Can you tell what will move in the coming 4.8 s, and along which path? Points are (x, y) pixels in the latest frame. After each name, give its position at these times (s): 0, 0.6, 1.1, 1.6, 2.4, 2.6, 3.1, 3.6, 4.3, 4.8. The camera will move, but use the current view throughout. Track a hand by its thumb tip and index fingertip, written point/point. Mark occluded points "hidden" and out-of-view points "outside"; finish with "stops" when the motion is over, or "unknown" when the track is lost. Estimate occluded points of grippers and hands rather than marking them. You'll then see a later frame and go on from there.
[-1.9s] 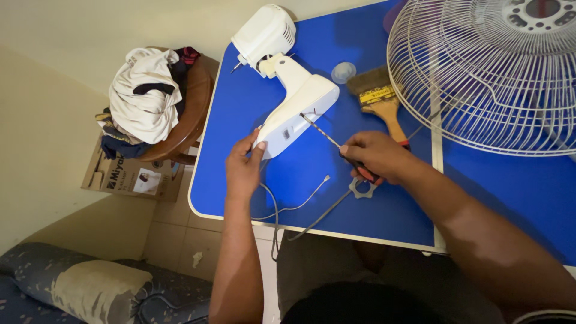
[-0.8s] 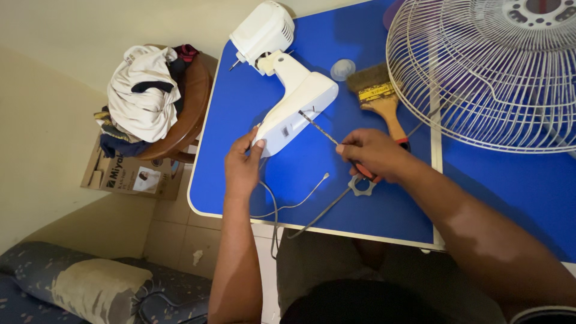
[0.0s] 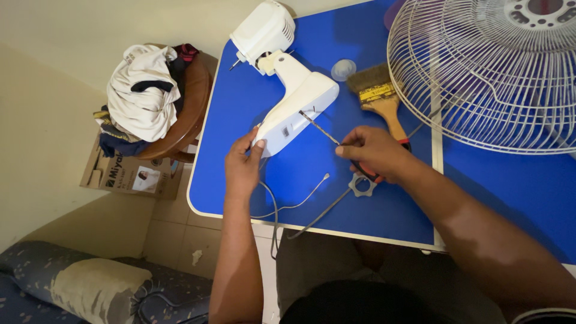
screwdriver with red and black handle: (341, 146) (341, 145) (339, 145) (341, 145) (368, 137) (365, 138) stops
grey star-shaped plastic nut: (363, 184) (363, 184) (363, 184) (363, 184) (363, 184) (363, 184) (363, 184) (361, 188) (370, 168) (365, 168)
right hand: (337, 150)/(341, 147) (337, 150)/(340, 149) (337, 149)/(341, 151) (338, 149)/(340, 150) (368, 143)/(371, 134) (359, 146)/(367, 137) (374, 150)/(374, 143) (364, 185)/(361, 175) (374, 165)/(370, 157) (373, 167)/(379, 168)

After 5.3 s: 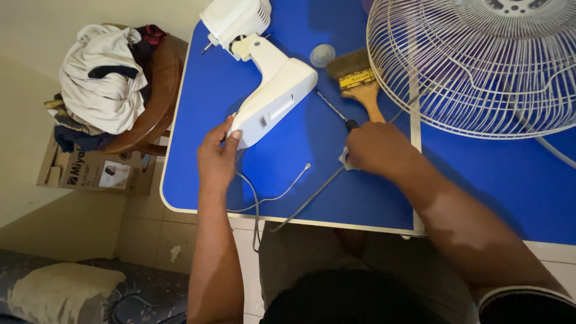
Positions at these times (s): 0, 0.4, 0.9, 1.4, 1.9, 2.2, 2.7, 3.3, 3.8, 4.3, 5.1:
small metal screw: hidden hidden hidden hidden (332, 86) (317, 78) (314, 76) (314, 75) (313, 75) (312, 76) hidden
right hand: (356, 157)/(362, 152) (358, 156)/(364, 153) (357, 160)/(363, 156) (346, 141)/(346, 138) (334, 89)/(332, 85) (317, 80)/(318, 76) (315, 78)/(317, 79) (312, 76)/(317, 73) (310, 76)/(313, 82) (311, 80)/(314, 86) (319, 72)/(326, 87)

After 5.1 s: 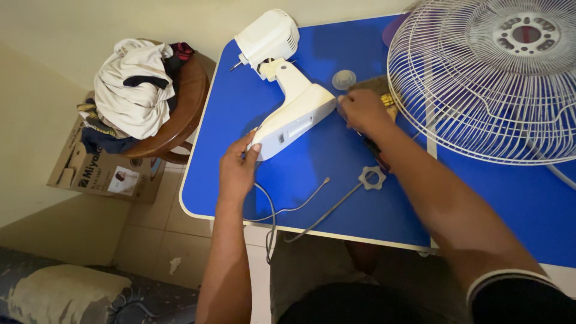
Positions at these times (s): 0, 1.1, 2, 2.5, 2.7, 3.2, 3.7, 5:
screwdriver with red and black handle: (368, 141) (415, 121) (419, 119) (415, 120) (415, 120) (411, 121) (409, 123) (404, 125)
right hand: (341, 98)/(345, 112) (371, 150)/(377, 139) (370, 148)/(375, 142) (371, 147)/(374, 142) (371, 147)/(374, 141) (372, 145)/(376, 141) (371, 138)/(375, 137) (368, 146)/(369, 139)

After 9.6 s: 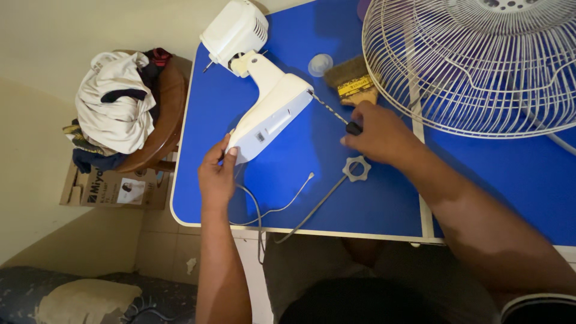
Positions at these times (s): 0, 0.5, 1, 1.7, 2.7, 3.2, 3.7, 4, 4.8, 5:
right hand: (344, 139)/(354, 118) (342, 136)/(356, 113) (342, 135)/(356, 114) (347, 131)/(356, 124) (344, 132)/(356, 119) (340, 132)/(354, 119) (344, 135)/(357, 119) (350, 127)/(357, 124) (345, 129)/(356, 119) (345, 126)/(355, 122)

